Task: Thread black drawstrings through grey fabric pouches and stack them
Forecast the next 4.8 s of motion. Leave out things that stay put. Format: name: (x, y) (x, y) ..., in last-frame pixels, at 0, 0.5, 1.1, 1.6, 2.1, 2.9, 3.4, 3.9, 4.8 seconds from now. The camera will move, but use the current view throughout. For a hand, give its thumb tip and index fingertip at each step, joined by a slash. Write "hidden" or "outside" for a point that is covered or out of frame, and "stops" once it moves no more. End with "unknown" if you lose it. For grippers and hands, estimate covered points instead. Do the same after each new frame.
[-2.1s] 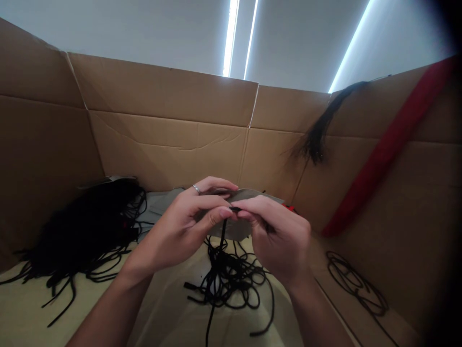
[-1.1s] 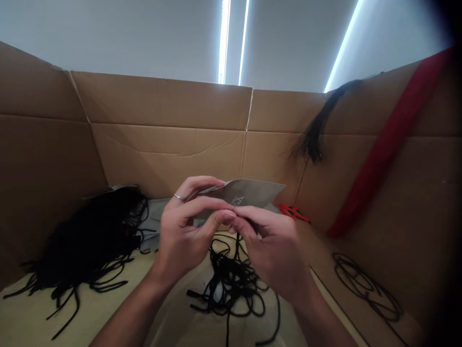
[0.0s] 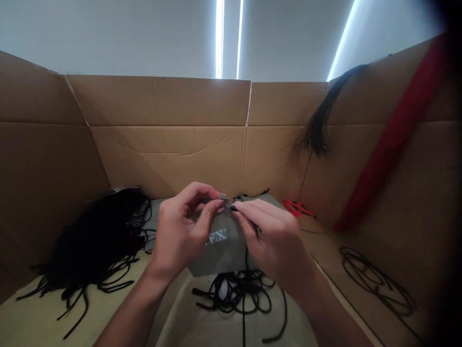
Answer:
grey fabric pouch: (217, 245) (221, 234) (221, 223) (223, 226) (222, 228) (206, 252) (177, 233) (181, 235) (241, 237)
black drawstring: (247, 255) (246, 262) (255, 267) (254, 271) (253, 270) (224, 238) (220, 236) (219, 274) (201, 294)
thin metal threading needle: (230, 205) (226, 205) (232, 205) (232, 206) (232, 209) (242, 211) (230, 209) (182, 208) hidden
left hand: (222, 200)/(220, 201) (214, 200)/(216, 205) (221, 201)/(227, 208) (225, 203)/(227, 207) (223, 202)/(228, 211) (214, 204)/(216, 214) (213, 205)/(217, 214) (219, 208)/(224, 218) (236, 212)/(238, 208)
right hand: (236, 212)/(227, 215) (234, 213)/(228, 221) (246, 209)/(234, 214) (247, 212)/(231, 212) (243, 213)/(229, 213) (235, 212)/(230, 219) (249, 214)/(240, 221) (240, 218)/(232, 225) (238, 206)/(239, 206)

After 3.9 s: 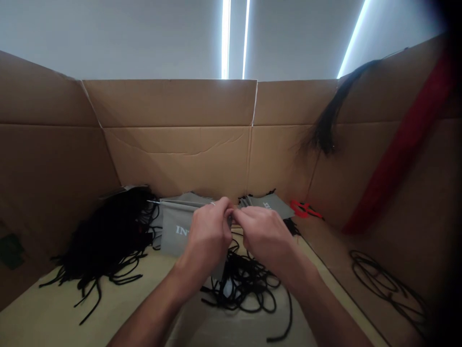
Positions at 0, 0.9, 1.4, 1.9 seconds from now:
grey fabric pouch: (188, 231) (246, 235) (247, 238) (247, 245)
black drawstring: (224, 270) (207, 288) (203, 288) (197, 293)
left hand: (224, 206)/(229, 216) (242, 210)/(243, 206) (238, 214)/(242, 219) (235, 213)/(243, 220)
right hand: (245, 217)/(237, 224) (243, 205)/(244, 205) (243, 210)/(244, 209) (250, 213)/(245, 214)

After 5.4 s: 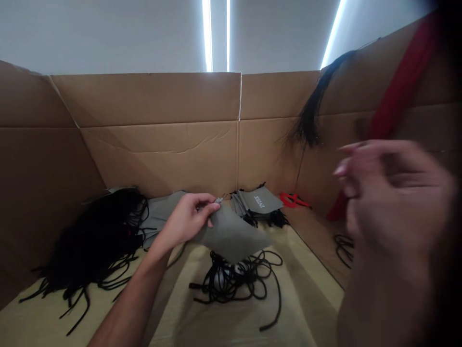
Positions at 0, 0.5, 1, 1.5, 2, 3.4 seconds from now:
grey fabric pouch: (232, 234) (248, 239) (244, 274) (240, 237) (241, 232) (241, 227)
left hand: (219, 206)/(215, 218) (227, 204)/(230, 205) (239, 224)/(236, 234) (225, 206)/(231, 213) (226, 206)/(232, 204) (227, 205)/(237, 207)

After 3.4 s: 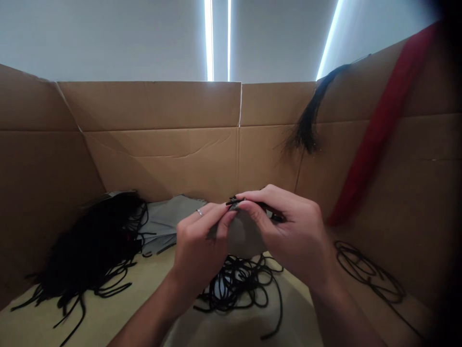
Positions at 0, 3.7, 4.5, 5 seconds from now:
grey fabric pouch: (243, 232) hidden (198, 201) (208, 221)
black drawstring: (253, 202) hidden (182, 172) (209, 195)
thin metal threading needle: hidden (222, 204) (202, 194) (204, 212)
right hand: (244, 199)/(235, 201) (227, 211)/(230, 217) (241, 208)/(237, 217) (235, 203)/(234, 201)

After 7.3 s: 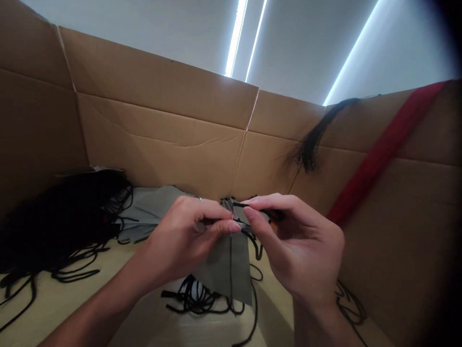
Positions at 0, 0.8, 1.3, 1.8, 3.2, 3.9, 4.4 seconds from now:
grey fabric pouch: (225, 265) (176, 217) (164, 221) (187, 216) (220, 248) (225, 231) (221, 241)
black drawstring: (249, 227) (229, 207) (130, 226) (256, 232) (232, 196) (238, 198) (235, 199)
thin metal threading needle: (231, 253) (204, 201) (179, 201) (195, 206) (231, 210) (235, 211) (233, 214)
left hand: (241, 221)/(224, 245) (223, 214)/(228, 228) (216, 211)/(225, 218) (238, 217)/(230, 220) (222, 204)/(216, 187) (232, 207)/(222, 201) (233, 208)/(229, 211)
right hand: (247, 210)/(247, 207) (235, 205)/(226, 209) (228, 204)/(224, 203) (250, 194)/(247, 194) (243, 214)/(232, 222) (248, 214)/(234, 225) (248, 216)/(232, 226)

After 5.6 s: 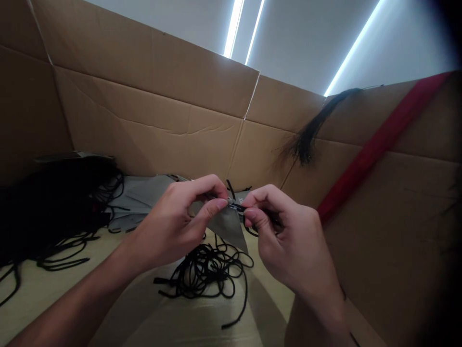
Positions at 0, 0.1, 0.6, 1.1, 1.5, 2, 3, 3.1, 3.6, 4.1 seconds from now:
grey fabric pouch: (225, 225) (225, 225) (225, 224) (217, 234) (203, 260) (196, 252) (190, 229) (188, 227) (176, 217) (244, 226)
black drawstring: (242, 212) (243, 214) (244, 214) (237, 209) (223, 212) (225, 211) (136, 213) (137, 218) (135, 218) (257, 172)
thin metal threading needle: (237, 205) (237, 205) (237, 205) (235, 206) (277, 218) (272, 216) (234, 206) (222, 207) (180, 194) hidden
left hand: (226, 199)/(228, 208) (227, 198)/(228, 207) (224, 198)/(226, 207) (222, 199)/(223, 209) (222, 203)/(218, 215) (214, 199)/(211, 210) (215, 196)/(217, 206) (217, 198)/(220, 209) (223, 204)/(226, 215) (252, 273)/(217, 270)
right hand: (251, 206)/(244, 213) (251, 206)/(244, 213) (251, 207)/(245, 213) (243, 210)/(238, 215) (232, 215)/(223, 220) (234, 213)/(232, 224) (249, 209)/(245, 223) (246, 211)/(241, 224) (231, 209)/(222, 202) (251, 182)/(254, 171)

